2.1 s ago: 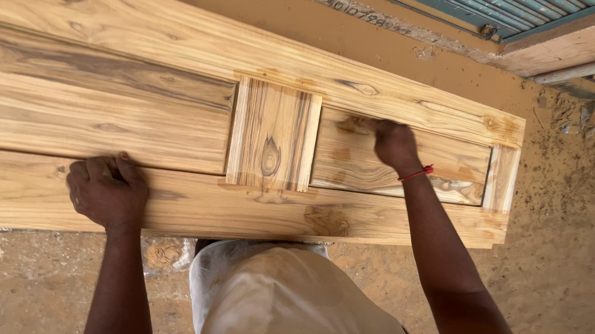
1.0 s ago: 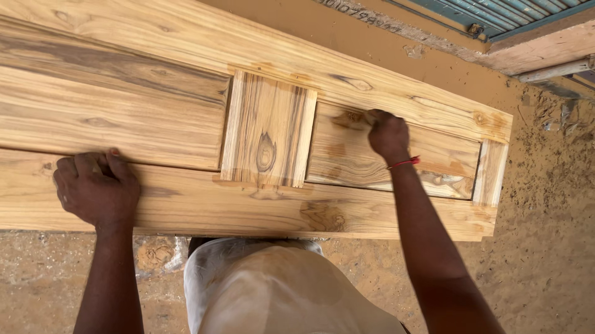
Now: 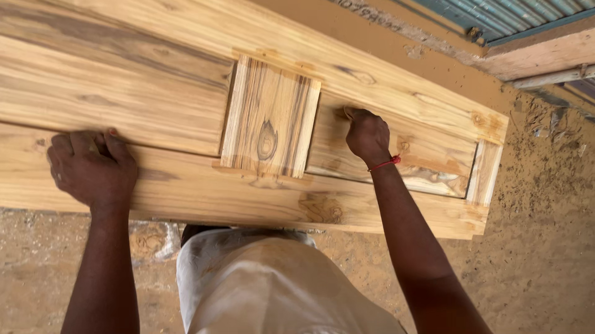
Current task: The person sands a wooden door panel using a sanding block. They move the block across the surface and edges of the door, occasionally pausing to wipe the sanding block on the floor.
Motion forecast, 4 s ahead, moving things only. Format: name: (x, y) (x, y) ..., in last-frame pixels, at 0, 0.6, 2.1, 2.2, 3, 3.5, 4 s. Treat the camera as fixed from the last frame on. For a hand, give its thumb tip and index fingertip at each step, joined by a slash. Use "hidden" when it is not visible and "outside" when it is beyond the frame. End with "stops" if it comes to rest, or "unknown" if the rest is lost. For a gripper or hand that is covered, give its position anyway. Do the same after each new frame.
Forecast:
small metal putty scraper: (351, 113) (347, 127) (373, 112) (371, 111) (360, 171) (316, 167) (237, 172)
left hand: (110, 147)/(100, 156) (113, 144)/(102, 153) (109, 138)/(101, 149) (113, 138)/(104, 149) (50, 205)/(59, 212) (122, 296)/(114, 297) (51, 322)/(49, 322)
right hand: (356, 123)/(348, 114) (354, 135)/(345, 125) (374, 111)/(366, 104) (371, 112)/(366, 106) (355, 173)/(351, 162) (320, 166)/(315, 153) (239, 174)/(231, 157)

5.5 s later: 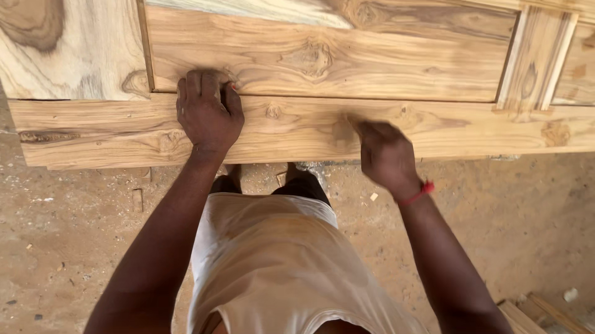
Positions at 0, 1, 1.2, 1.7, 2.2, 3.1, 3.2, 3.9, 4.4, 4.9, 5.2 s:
small metal putty scraper: (357, 123) (343, 151) (351, 103) (297, 89) (274, 88) (289, 97) (292, 67) (305, 73) (320, 88) (321, 87) (289, 57)
left hand: (228, 87)/(219, 78) (227, 86)/(217, 77) (226, 89)/(213, 79) (221, 87)/(210, 78) stops
right hand: (364, 138)/(351, 121) (358, 154)/(334, 143) (356, 112)/(349, 95) (300, 110)/(296, 88) (271, 112)/(273, 84) (304, 100)/(285, 93) (300, 74)/(282, 70) (324, 77)/(300, 78) (338, 86)/(318, 84) (337, 85)/(319, 78) (303, 65)/(292, 52)

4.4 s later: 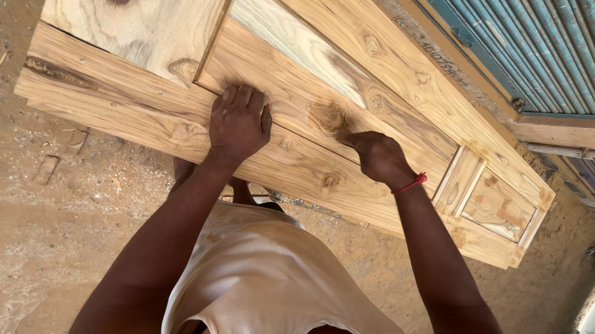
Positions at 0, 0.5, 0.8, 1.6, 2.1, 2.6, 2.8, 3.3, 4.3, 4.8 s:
small metal putty scraper: (347, 138) (347, 137) (333, 107) (360, 137) (396, 103) (376, 98) (371, 119) (376, 106) (396, 117) (375, 124)
right hand: (362, 142)/(346, 135) (360, 141)/(347, 130) (342, 117)/(337, 104) (378, 143)/(356, 138) (397, 111)/(396, 95) (374, 112)/(376, 95) (381, 128)/(377, 118) (383, 118)/(372, 110) (396, 127)/(387, 115) (380, 134)/(369, 121)

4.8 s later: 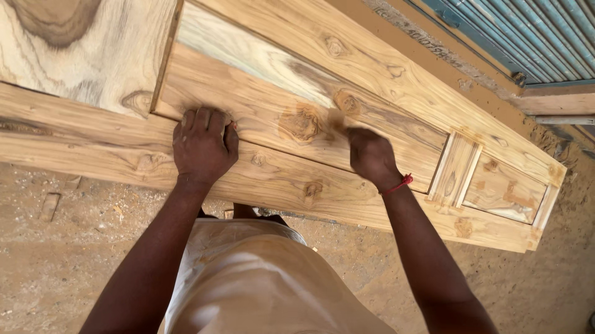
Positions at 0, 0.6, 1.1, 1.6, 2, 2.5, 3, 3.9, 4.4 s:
small metal putty scraper: (342, 126) (332, 128) (339, 117) (343, 112) (342, 142) (329, 147) (321, 141) (352, 149) (333, 151)
right hand: (349, 136)/(336, 124) (341, 143)/(330, 128) (348, 128)/(330, 121) (356, 121)/(341, 111) (346, 152)/(334, 140) (338, 161)/(329, 144) (340, 148)/(319, 139) (358, 145)/(357, 136) (338, 167)/(331, 149)

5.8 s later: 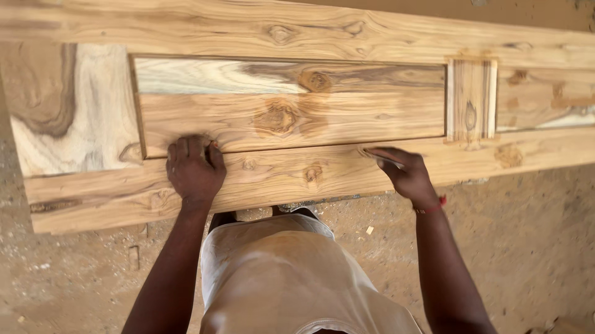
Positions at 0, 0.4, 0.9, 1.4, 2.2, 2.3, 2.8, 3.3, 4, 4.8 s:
small metal putty scraper: (376, 155) (388, 210) (365, 151) (367, 138) (365, 153) (361, 161) (368, 156) (368, 143) (368, 165) (365, 249)
left hand: (212, 146)/(201, 143) (211, 144)/(202, 139) (212, 146)/(202, 143) (212, 145)/(204, 142) (211, 145)/(201, 141) (212, 143)/(203, 140) (211, 142)/(204, 141) (211, 142)/(202, 142) (210, 143)/(201, 141) (232, 160)/(233, 155)
right hand: (378, 164)/(371, 150) (390, 209)/(387, 199) (366, 166)/(359, 152) (373, 142)/(363, 134) (368, 161)/(358, 154) (368, 168)/(356, 161) (370, 161)/(363, 156) (377, 152)/(366, 146) (372, 166)/(362, 162) (369, 252)/(368, 244)

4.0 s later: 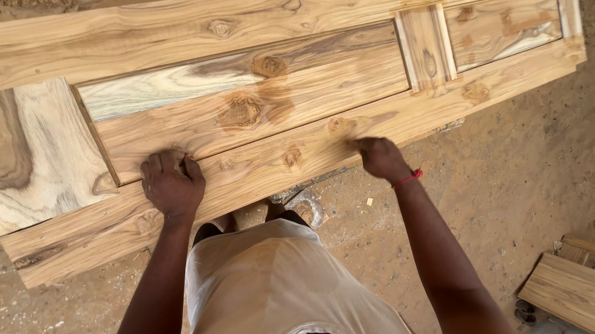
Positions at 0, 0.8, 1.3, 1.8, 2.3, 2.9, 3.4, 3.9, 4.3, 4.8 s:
small metal putty scraper: (354, 144) (372, 227) (340, 212) (333, 206) (329, 212) (328, 203) (329, 196) (340, 205) (356, 258) (316, 235)
left hand: (188, 156)/(178, 156) (215, 168)/(214, 163) (293, 198)/(278, 188) (288, 187)/(271, 194) (280, 185)/(270, 188) (281, 185)/(265, 191) (273, 180)/(263, 185) (276, 174)/(270, 176) (232, 177)/(224, 175) (253, 238)/(251, 224)
right hand: (359, 145)/(348, 142) (376, 230)/(374, 222) (341, 216)/(338, 208) (336, 211)/(331, 203) (332, 215)/(327, 213) (332, 207)/(325, 200) (332, 203)/(328, 195) (340, 207)/(337, 202) (360, 256)/(355, 252) (322, 238)/(313, 228)

